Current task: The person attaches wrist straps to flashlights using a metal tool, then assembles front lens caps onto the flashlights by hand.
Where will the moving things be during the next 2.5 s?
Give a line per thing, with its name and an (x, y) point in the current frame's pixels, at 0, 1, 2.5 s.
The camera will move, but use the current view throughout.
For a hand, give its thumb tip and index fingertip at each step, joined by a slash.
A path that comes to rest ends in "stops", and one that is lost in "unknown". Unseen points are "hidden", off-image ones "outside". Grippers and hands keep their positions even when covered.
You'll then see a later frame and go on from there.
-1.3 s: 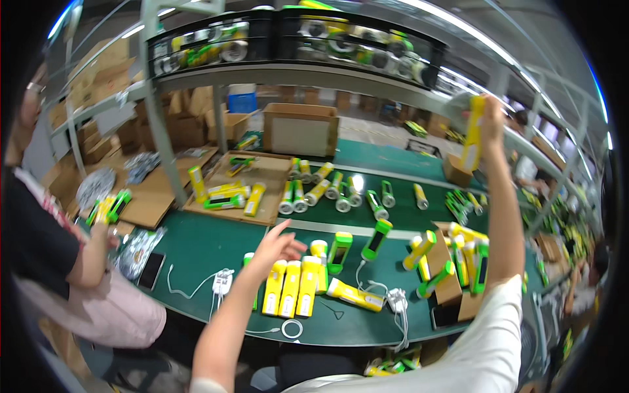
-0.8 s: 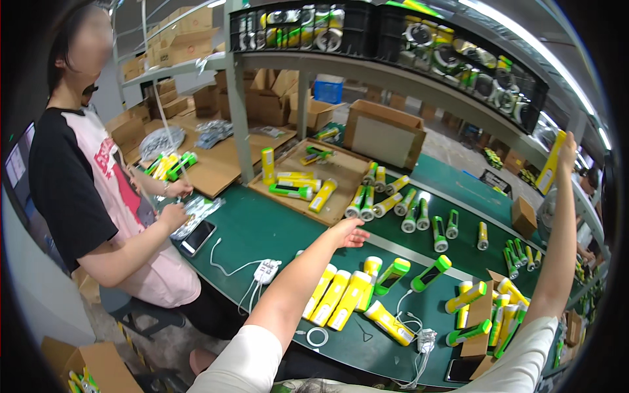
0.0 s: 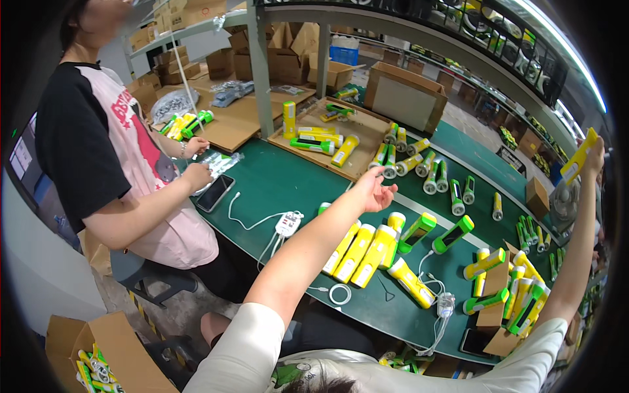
yellow and green flashlight: (578, 157) (320, 288) (387, 302)
right hand: (597, 136)/(587, 130) (344, 272)/(325, 255) (392, 311)/(387, 287)

